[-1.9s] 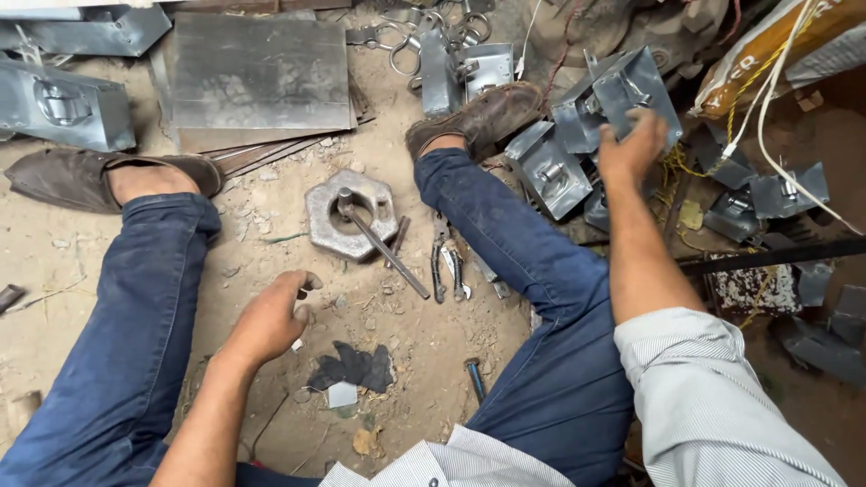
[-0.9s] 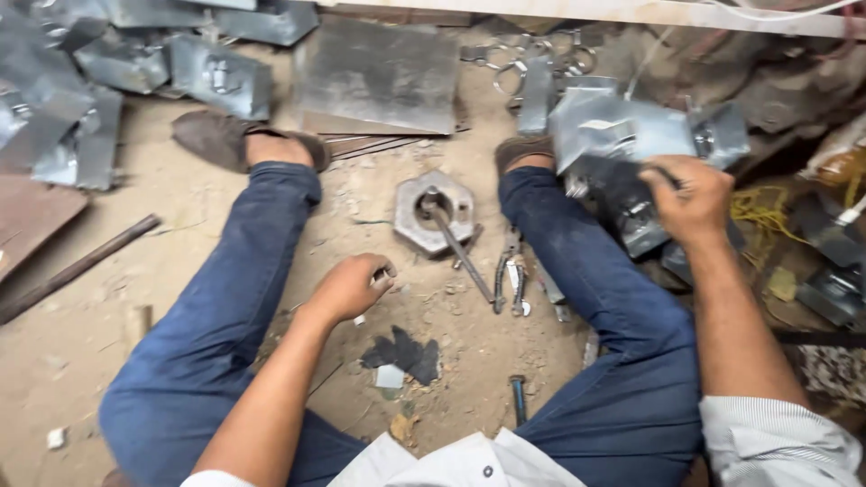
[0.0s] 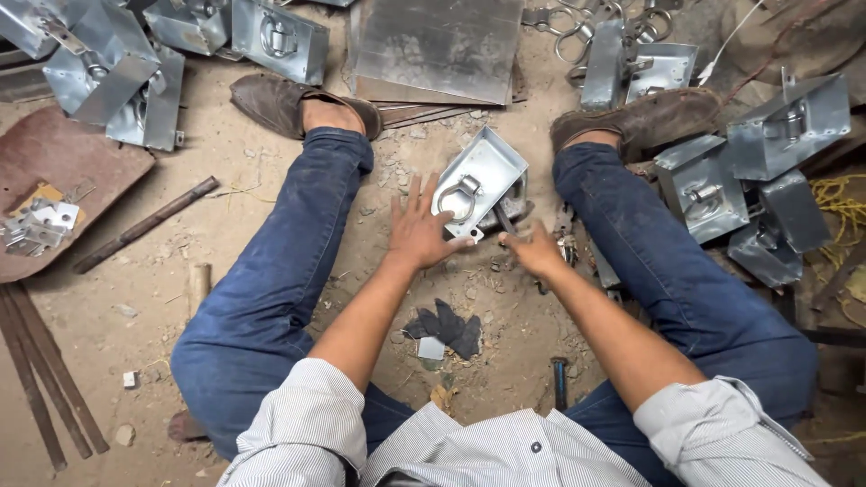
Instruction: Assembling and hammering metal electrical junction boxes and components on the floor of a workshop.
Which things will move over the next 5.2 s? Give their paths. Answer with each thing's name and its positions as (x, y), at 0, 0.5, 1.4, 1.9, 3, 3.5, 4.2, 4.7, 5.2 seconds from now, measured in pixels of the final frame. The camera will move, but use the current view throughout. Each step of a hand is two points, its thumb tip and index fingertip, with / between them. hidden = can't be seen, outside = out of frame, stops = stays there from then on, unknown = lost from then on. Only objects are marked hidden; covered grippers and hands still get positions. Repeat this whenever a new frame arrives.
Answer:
ball-peen hammer with metal handle: (509, 227) (561, 178) (554, 197) (527, 223) (528, 221) (522, 224) (552, 195) stops
left hand: (469, 246)/(454, 213) (478, 252)/(458, 222) (495, 238)/(472, 211) (486, 228)/(483, 227) (483, 233)/(480, 235) (484, 232)/(480, 236) (477, 213)/(479, 196) (457, 164)/(453, 155) (456, 152)/(453, 147)
right hand: (506, 234)/(519, 224) (552, 204)/(544, 206) (555, 229)/(547, 236) (538, 238)/(529, 255) (527, 245)/(525, 260) (523, 249)/(522, 267) (541, 221)/(533, 235) stops

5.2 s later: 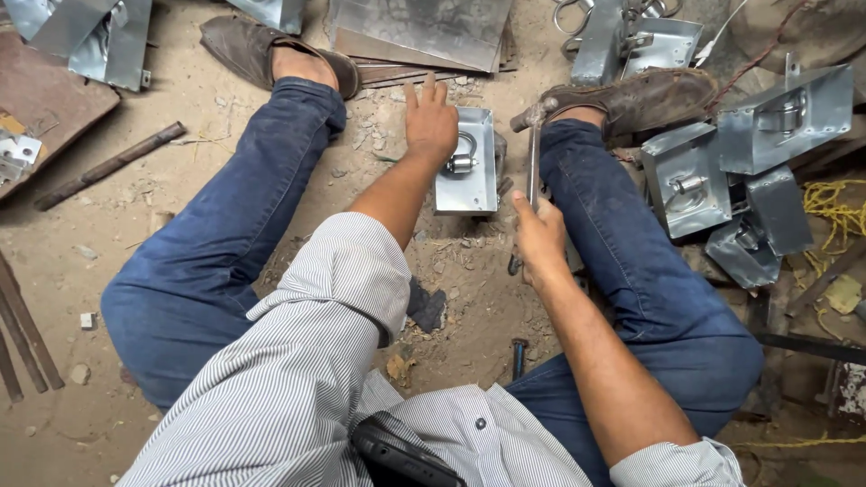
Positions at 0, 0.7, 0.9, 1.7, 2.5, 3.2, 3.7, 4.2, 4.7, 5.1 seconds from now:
galvanized metal box with ring latch: (465, 161) (465, 162) (463, 161) (430, 132) (423, 178) (422, 173) (421, 176) (424, 179) (415, 187) (419, 187)
ball-peen hammer with metal handle: (533, 169) (533, 172) (532, 172) (564, 155) (489, 194) (470, 231) (496, 183) (487, 198) (538, 151) (522, 164)
left hand: (449, 123)/(446, 118) (463, 206)/(454, 191) (475, 223)/(470, 195) (411, 126)/(423, 128) (357, 169)/(385, 170) (358, 168)/(387, 167) (357, 169)/(390, 170) (388, 174)/(388, 182) (380, 181)/(384, 184) (382, 180)/(384, 182)
right hand: (517, 194)/(512, 207) (517, 193)/(512, 207) (516, 194)/(510, 207) (555, 180)/(537, 200) (488, 216)/(481, 237) (488, 236)/(483, 248) (502, 207)/(492, 234) (491, 220)/(489, 238) (525, 193)/(530, 221) (511, 201)/(519, 230)

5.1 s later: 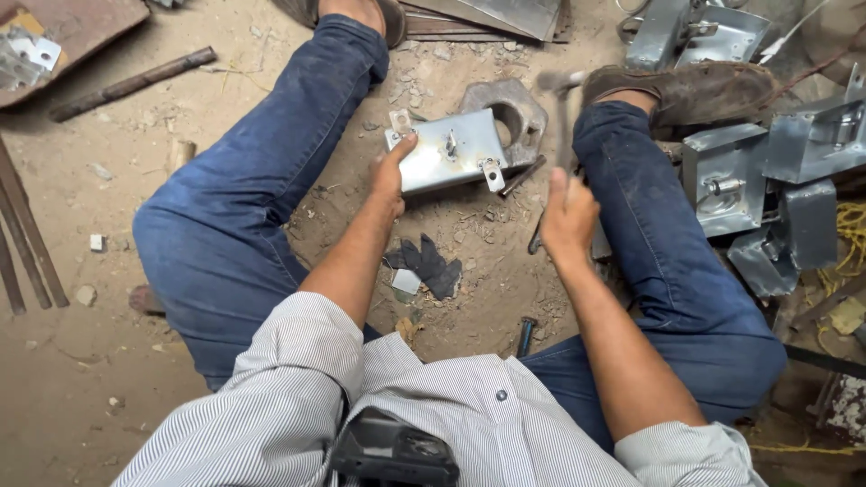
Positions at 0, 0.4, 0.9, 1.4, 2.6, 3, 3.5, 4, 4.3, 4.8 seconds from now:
galvanized metal box with ring latch: (448, 150) (454, 145) (475, 147) (505, 141) (507, 145) (508, 144) (511, 146) (493, 128) (507, 102) (504, 115)
ball-peen hammer with metal handle: (563, 139) (525, 144) (540, 156) (542, 169) (550, 169) (551, 154) (516, 179) (590, 127) (614, 118) (644, 108)
left hand: (413, 137)/(411, 141) (422, 134)/(422, 140) (445, 132)/(445, 137) (479, 120)/(450, 128) (484, 124)/(462, 127) (483, 126)/(460, 130) (482, 127)/(454, 134) (461, 121)/(448, 123) (516, 127)/(483, 98) (488, 175)/(502, 165)
right hand: (547, 175)/(546, 208) (523, 183)/(525, 211) (535, 189)/(542, 211) (543, 196)/(547, 217) (535, 196)/(532, 214) (545, 189)/(541, 211) (524, 208)/(525, 231) (581, 169)/(570, 195) (602, 159)/(581, 185) (629, 151)/(600, 181)

